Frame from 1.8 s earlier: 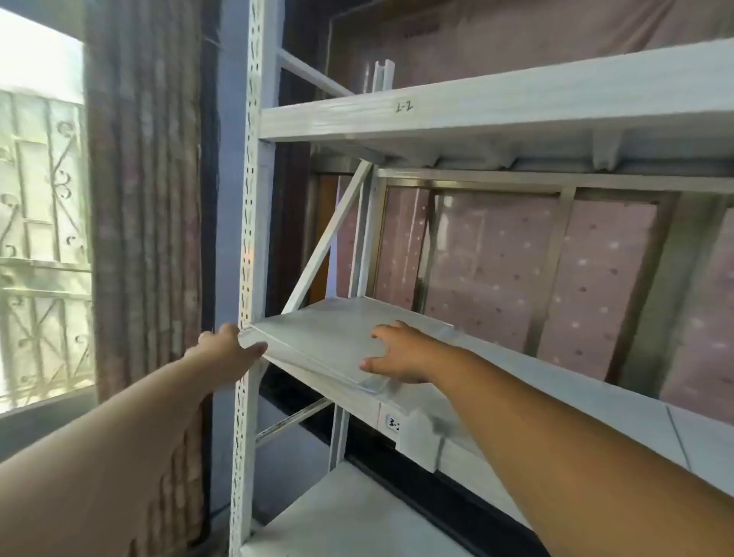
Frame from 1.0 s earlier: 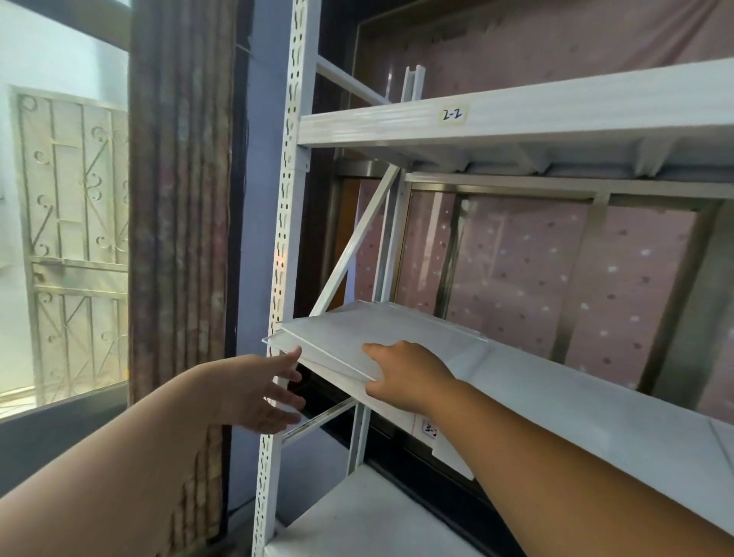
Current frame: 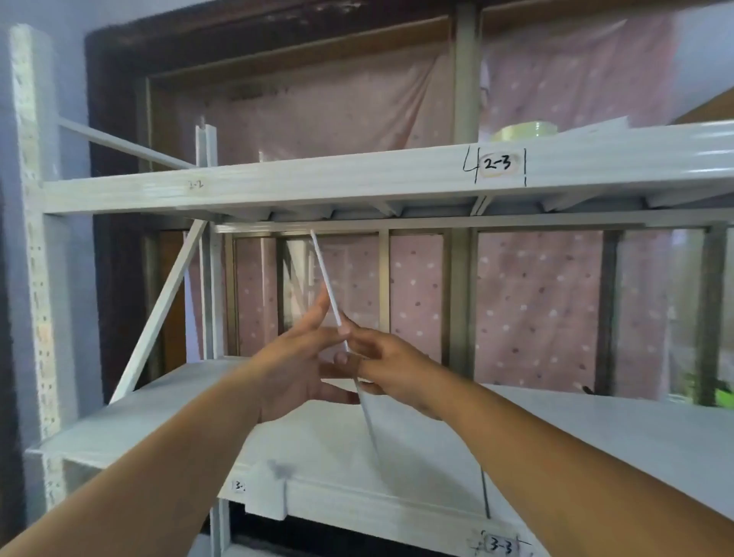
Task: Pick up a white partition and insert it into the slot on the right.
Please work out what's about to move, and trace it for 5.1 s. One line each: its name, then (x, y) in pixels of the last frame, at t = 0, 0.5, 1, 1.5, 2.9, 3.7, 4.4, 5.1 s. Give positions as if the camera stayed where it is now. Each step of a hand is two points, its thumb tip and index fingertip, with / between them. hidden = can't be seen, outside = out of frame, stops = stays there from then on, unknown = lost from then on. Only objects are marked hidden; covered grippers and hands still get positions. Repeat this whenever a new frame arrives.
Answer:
translucent white partition panel: (342, 333) (554, 327) outside outside outside outside outside outside
left hand: (356, 328)/(343, 285) (604, 314)/(569, 265) outside outside outside outside outside outside
right hand: (329, 349)/(332, 309) (565, 343)/(554, 296) outside outside outside outside outside outside

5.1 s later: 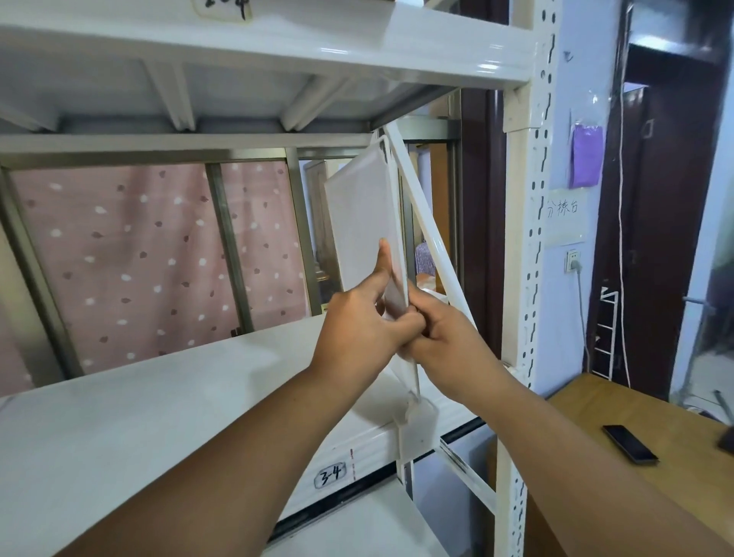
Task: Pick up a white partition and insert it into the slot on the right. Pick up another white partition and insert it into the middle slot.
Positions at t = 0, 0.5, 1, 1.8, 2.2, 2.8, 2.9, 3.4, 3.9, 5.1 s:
translucent white partition panel: (372, 253) (373, 266) (366, 261) (361, 266) (353, 275) stops
left hand: (418, 312)/(383, 238) (421, 325)/(396, 257) (413, 333)/(385, 266) (421, 358)/(379, 302) (351, 359)/(321, 315) (18, 417)/(25, 371) outside outside unknown
right hand: (399, 335)/(376, 284) (405, 352)/(385, 302) (404, 356)/(387, 327) (409, 406)/(401, 382) (443, 326)/(441, 302) (149, 387)/(158, 339) (84, 396)/(103, 346) outside unknown

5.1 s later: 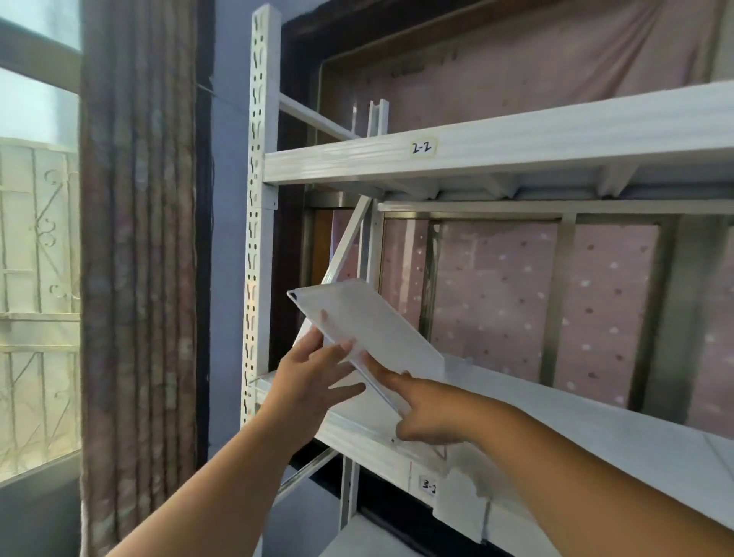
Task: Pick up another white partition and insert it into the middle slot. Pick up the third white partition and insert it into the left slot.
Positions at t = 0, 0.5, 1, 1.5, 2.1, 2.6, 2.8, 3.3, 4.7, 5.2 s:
translucent white partition panel: (367, 342) (527, 336) outside outside outside outside outside outside outside outside
left hand: (354, 341)/(345, 317) (576, 360)/(534, 288) outside outside outside outside outside outside outside outside

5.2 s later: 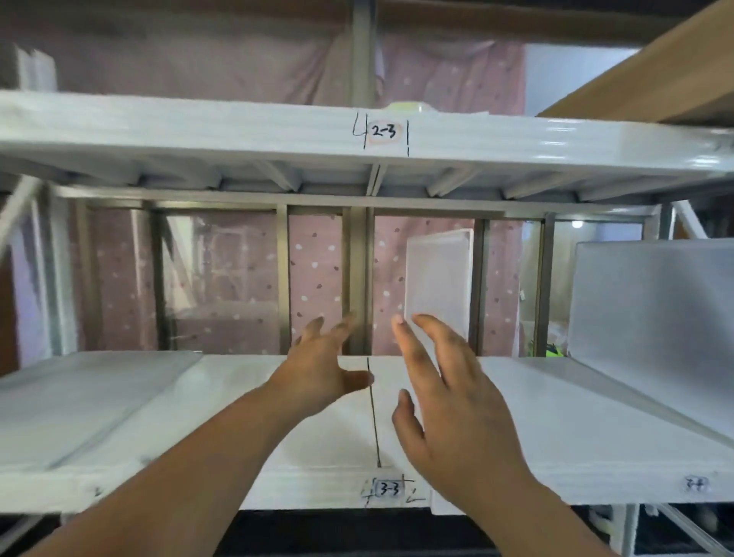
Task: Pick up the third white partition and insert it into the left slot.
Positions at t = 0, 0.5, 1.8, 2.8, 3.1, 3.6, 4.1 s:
translucent white partition panel: (86, 402) (86, 402) outside outside outside outside outside
left hand: (377, 374)/(355, 304) (146, 388)/(127, 329) outside outside (35, 325)/(43, 317) (137, 321)/(144, 280) (136, 339)/(154, 299)
right hand: (402, 392)/(399, 317) (243, 380)/(247, 336) outside (17, 394)/(40, 360) (41, 369)/(64, 332) (97, 358)/(127, 299) (97, 372)/(128, 317)

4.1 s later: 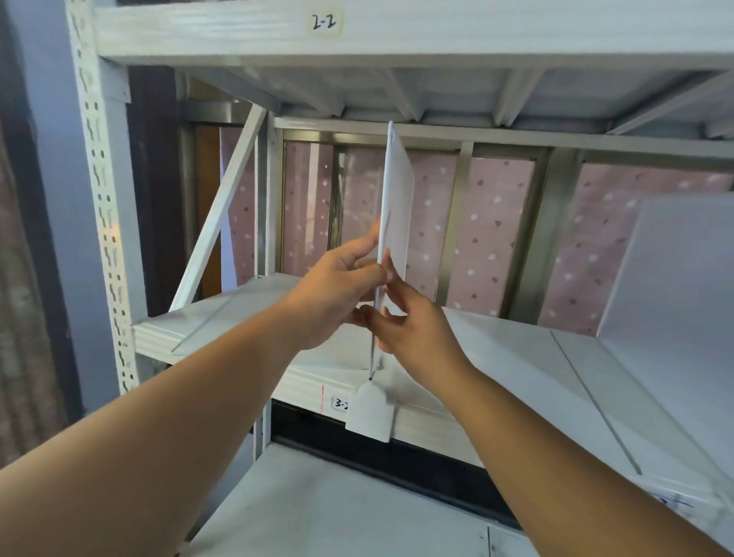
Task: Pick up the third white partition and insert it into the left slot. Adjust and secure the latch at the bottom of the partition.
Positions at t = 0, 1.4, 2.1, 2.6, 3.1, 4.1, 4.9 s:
translucent white partition panel: (391, 241) (400, 239) (411, 248) (405, 249) (405, 253) (371, 250) (401, 258)
white plastic slotted latch: (370, 412) (370, 412) (370, 412) (370, 412) (370, 409) (331, 399) hidden
left hand: (388, 274)/(406, 237) (397, 281)/(413, 240) (400, 292)/(417, 291) (374, 355)/(365, 330) (387, 427)/(402, 420) (329, 408)/(388, 408) (619, 499)/(671, 545)
right hand: (359, 300)/(379, 251) (370, 310)/(389, 261) (365, 340)/(379, 304) (376, 359)/(383, 320) (390, 406)/(391, 378) (350, 399)/(405, 395) outside

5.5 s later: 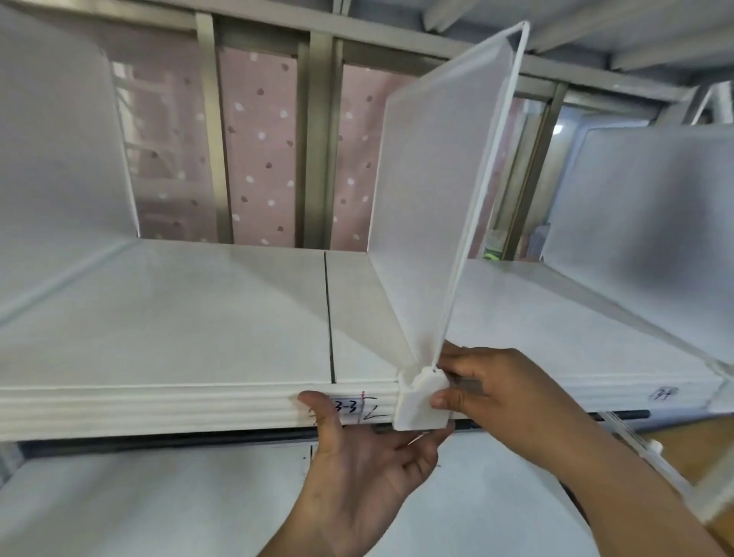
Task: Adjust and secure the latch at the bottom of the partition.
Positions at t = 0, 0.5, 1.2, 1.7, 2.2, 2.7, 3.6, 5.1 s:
translucent white partition panel: (646, 230) (646, 230) (646, 230) (646, 230) (646, 230) (646, 230) outside outside
translucent white partition panel: (436, 201) (425, 204) (382, 194) (371, 206) stops
white plastic slotted latch: (421, 400) (406, 398) (365, 401) stops
white plastic slotted latch: hidden hidden hidden outside outside outside (730, 387) (686, 390)
left hand: (324, 370)/(418, 384) (329, 370)/(406, 383) (324, 414)/(387, 393) (421, 438)/(438, 418) (671, 397)/(666, 426) (666, 368)/(673, 390) (693, 365)/(714, 367) (668, 383)/(661, 393)
right hand: (433, 401)/(413, 362) (418, 402)/(419, 355) (366, 412)/(433, 382) (435, 395)/(432, 350) outside outside (727, 389)/(714, 354) (690, 392)/(728, 361)

